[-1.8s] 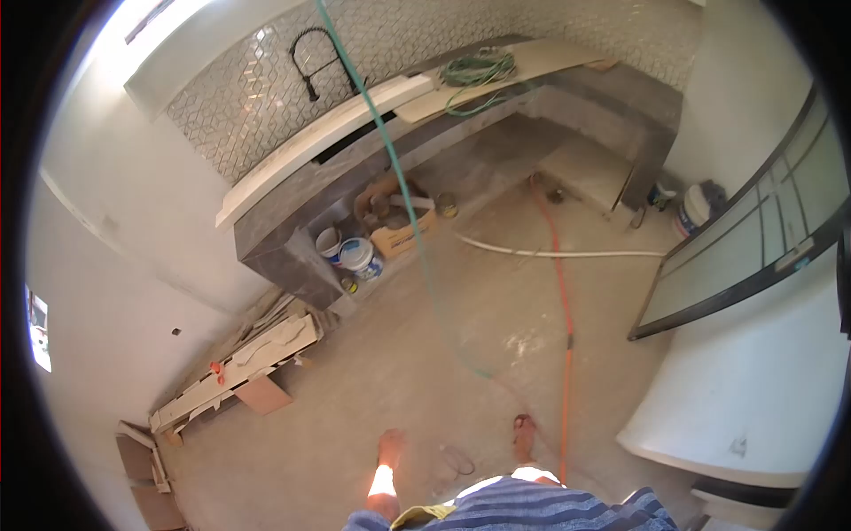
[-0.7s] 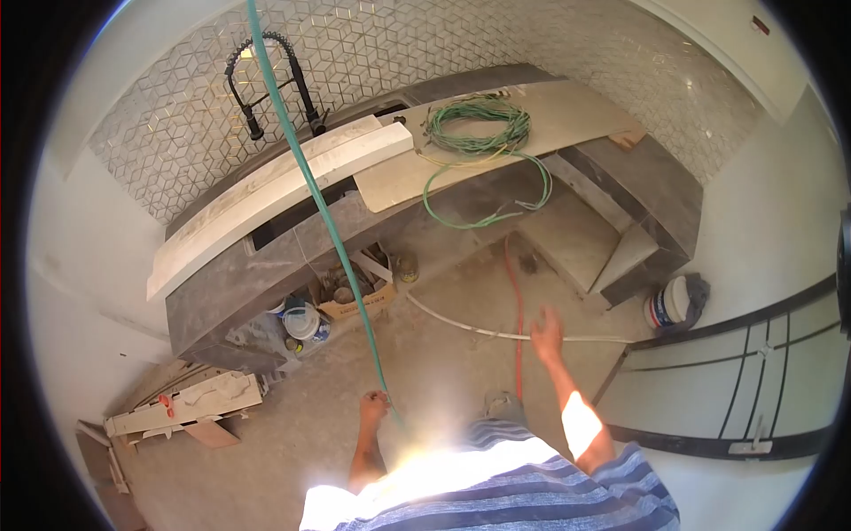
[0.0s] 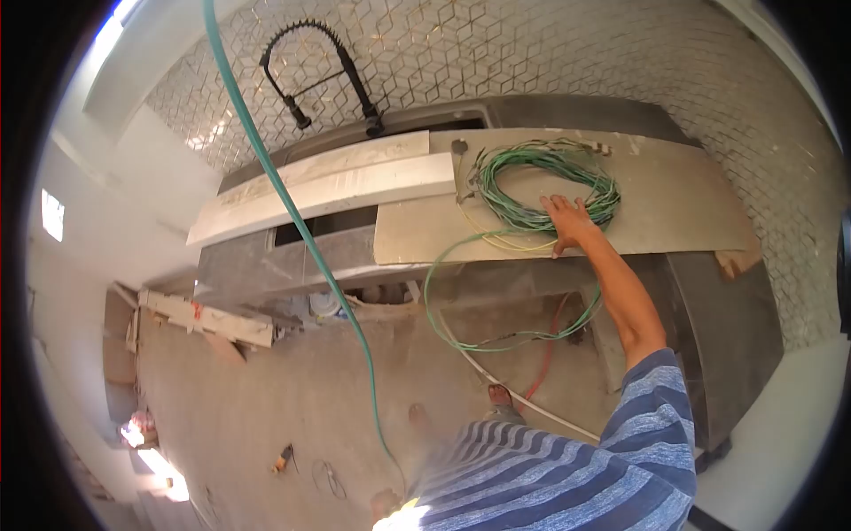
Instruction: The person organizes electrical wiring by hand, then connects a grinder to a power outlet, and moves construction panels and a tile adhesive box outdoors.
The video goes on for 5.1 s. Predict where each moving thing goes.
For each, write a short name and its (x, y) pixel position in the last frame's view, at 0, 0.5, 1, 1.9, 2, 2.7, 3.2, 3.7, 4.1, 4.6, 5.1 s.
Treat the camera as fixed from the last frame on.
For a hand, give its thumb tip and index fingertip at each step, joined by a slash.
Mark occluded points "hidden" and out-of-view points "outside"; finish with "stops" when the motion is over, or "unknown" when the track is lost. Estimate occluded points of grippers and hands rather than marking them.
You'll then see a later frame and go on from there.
coiled green extension cord: (547, 187) (553, 208) (560, 207) (472, 302) (423, 376) (367, 503) (329, 452) (306, 416) (289, 439) (288, 453) (265, 432)
short yellow wire with black socket: (460, 147) (460, 147) (460, 147) (319, 255) (299, 294) (322, 453) outside outside (258, 445) (284, 407) (302, 433)
left hand: (398, 491)/(395, 493) (418, 442)/(419, 442) (421, 456)/(422, 456) (368, 428)/(323, 404) (325, 448)/(264, 436) (293, 529)/(290, 524) outside outside (373, 489)/(375, 484) (355, 488)/(347, 483) (281, 493)/(274, 488)
right hand: (558, 251)/(545, 198) (559, 252)/(552, 231) (575, 254)/(570, 240) (498, 389)/(486, 346) (419, 476)/(406, 431) (356, 530)/(343, 513) (294, 448)/(299, 448) (294, 442)/(299, 438) (272, 451)/(276, 449) (272, 457)/(276, 460) (265, 461)/(267, 468)

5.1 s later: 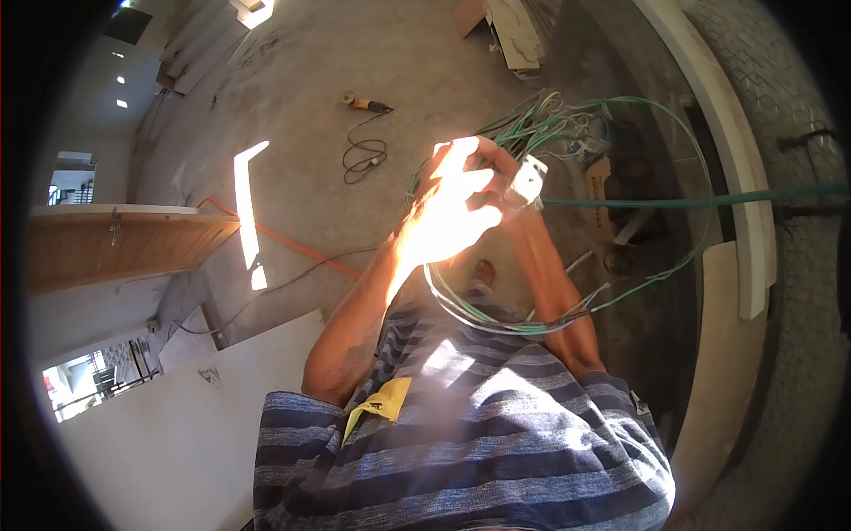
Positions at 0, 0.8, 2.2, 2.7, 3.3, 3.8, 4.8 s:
coiled green extension cord: (525, 135) (396, 62) (517, 206) (467, 207) (439, 202) (443, 186) (428, 141)
short yellow wire with black socket: (527, 181) hidden (462, 157) stops
left hand: (493, 211)/(493, 195) (309, 147)/(345, 137) (394, 138)/(401, 146) (429, 212)/(440, 208) (445, 184)/(454, 196) (431, 149)/(436, 156) (411, 143)/(453, 145)
right hand: (499, 150)/(480, 150) (419, 10)/(423, 15) (508, 211)/(513, 213) (464, 183)/(466, 189) (492, 204)/(497, 203) (481, 244)/(499, 239) (523, 194)/(540, 203)

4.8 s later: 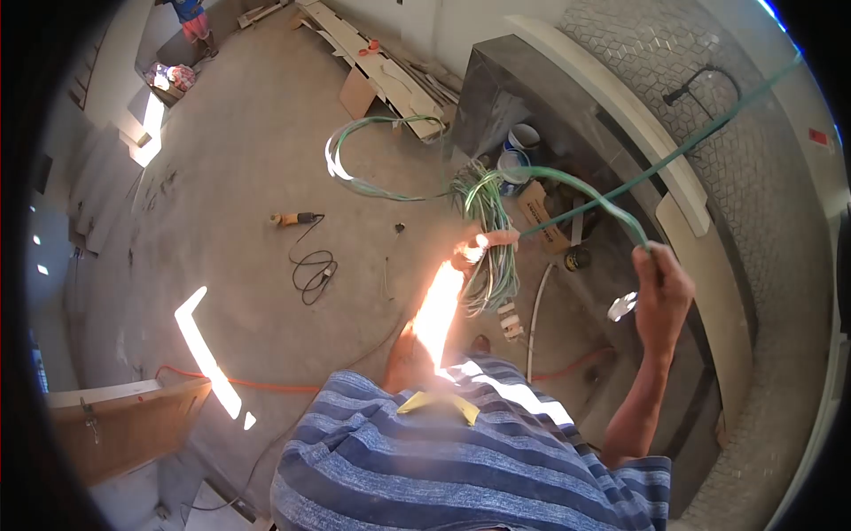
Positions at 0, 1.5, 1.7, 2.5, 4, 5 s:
coiled green extension cord: (487, 236) hidden (586, 243) (723, 224) (454, 16) (592, 51)

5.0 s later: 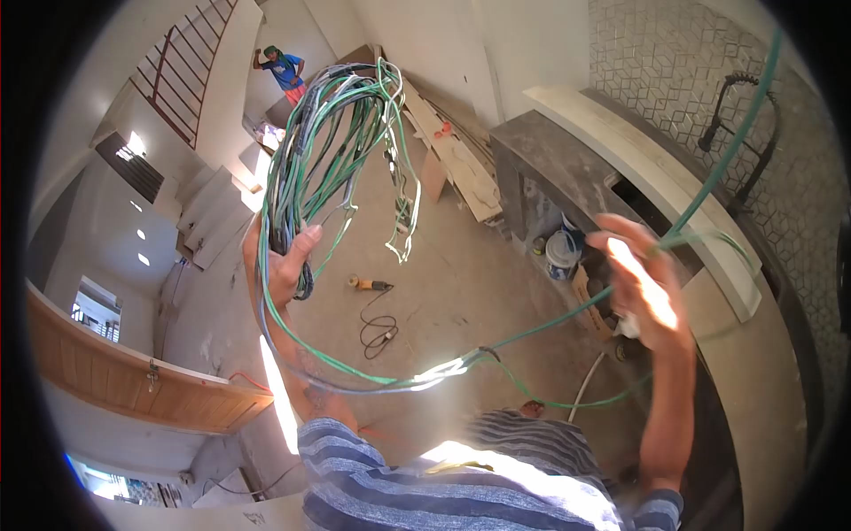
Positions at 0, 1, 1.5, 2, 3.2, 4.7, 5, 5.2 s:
coiled green extension cord: (330, 166) (406, 233) (537, 129) (752, 278) (764, 377) stops
left hand: (312, 230)/(298, 222) (415, 240)/(407, 224) (546, 209)/(543, 168) (776, 328)/(783, 305) (761, 421)/(776, 409) unknown

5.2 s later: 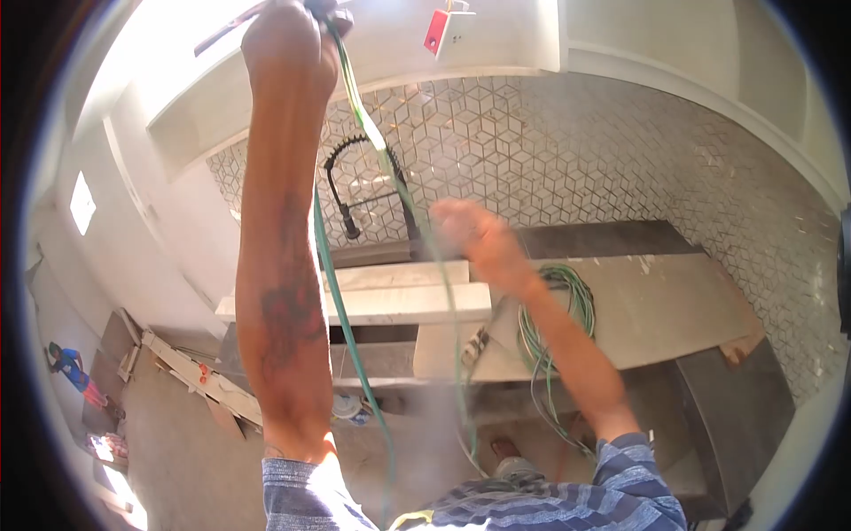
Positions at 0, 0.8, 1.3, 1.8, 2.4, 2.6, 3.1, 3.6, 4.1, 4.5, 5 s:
white outlet with red box: (440, 31) (455, 35) (445, 33) (460, 31) hidden hidden hidden hidden hidden hidden hidden
left hand: (335, 4)/(334, 13) (462, 56)/(460, 67) (443, 49)/(440, 59) (456, 43)/(456, 49) (501, 240)/(487, 232) (445, 436)/(436, 432) outside outside outside outside outside
right hand: (448, 220)/(448, 198) (467, 19)/(447, 20) (458, 20)/(447, 15) (463, 23)/(458, 13) (499, 124)/(503, 102) (455, 235)/(435, 217) (309, 524)/(285, 518) outside outside outside outside/(353, 525)

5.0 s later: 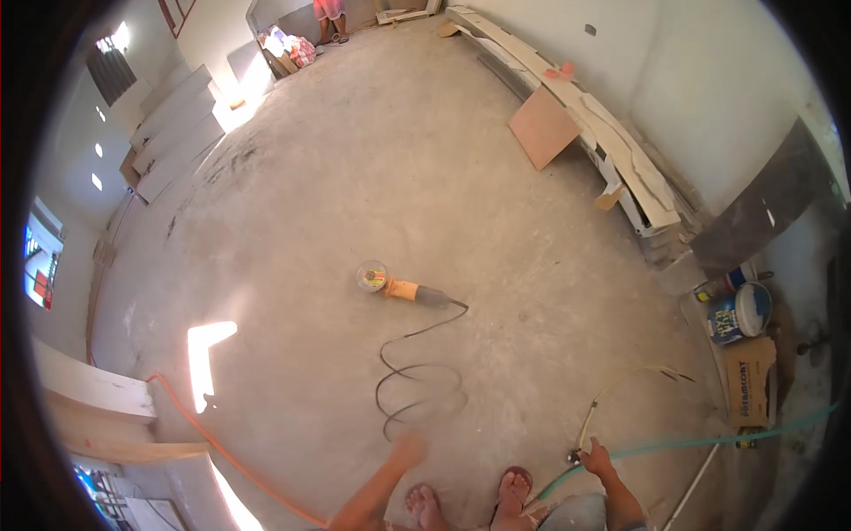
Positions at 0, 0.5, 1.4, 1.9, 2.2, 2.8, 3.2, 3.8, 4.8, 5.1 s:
short yellow wire with black socket: (577, 453) (574, 441) (465, 419) (471, 443) (470, 457) (464, 470) (461, 478) (510, 477) stops
orange and black angle grinder: (403, 288) (403, 288) (403, 288) (403, 288) (403, 288) (403, 288) (403, 288) (403, 288) (341, 356) (278, 392)
left hand: (431, 444)/(420, 432) (450, 403)/(440, 394) (386, 461)/(379, 431) (425, 491)/(419, 468) (426, 492)/(423, 471) (426, 498)/(422, 481) (432, 498)/(432, 480) (418, 322)/(419, 331) (354, 379)/(357, 376) (291, 421)/(302, 414)
right hand: (580, 454)/(594, 438) (567, 443)/(576, 426) (457, 443)/(449, 430) (462, 470)/(460, 441) (465, 478)/(460, 457) (458, 488)/(451, 469) (457, 492)/(455, 477) (539, 482)/(531, 463) (418, 426)/(418, 431) (323, 450)/(318, 443)

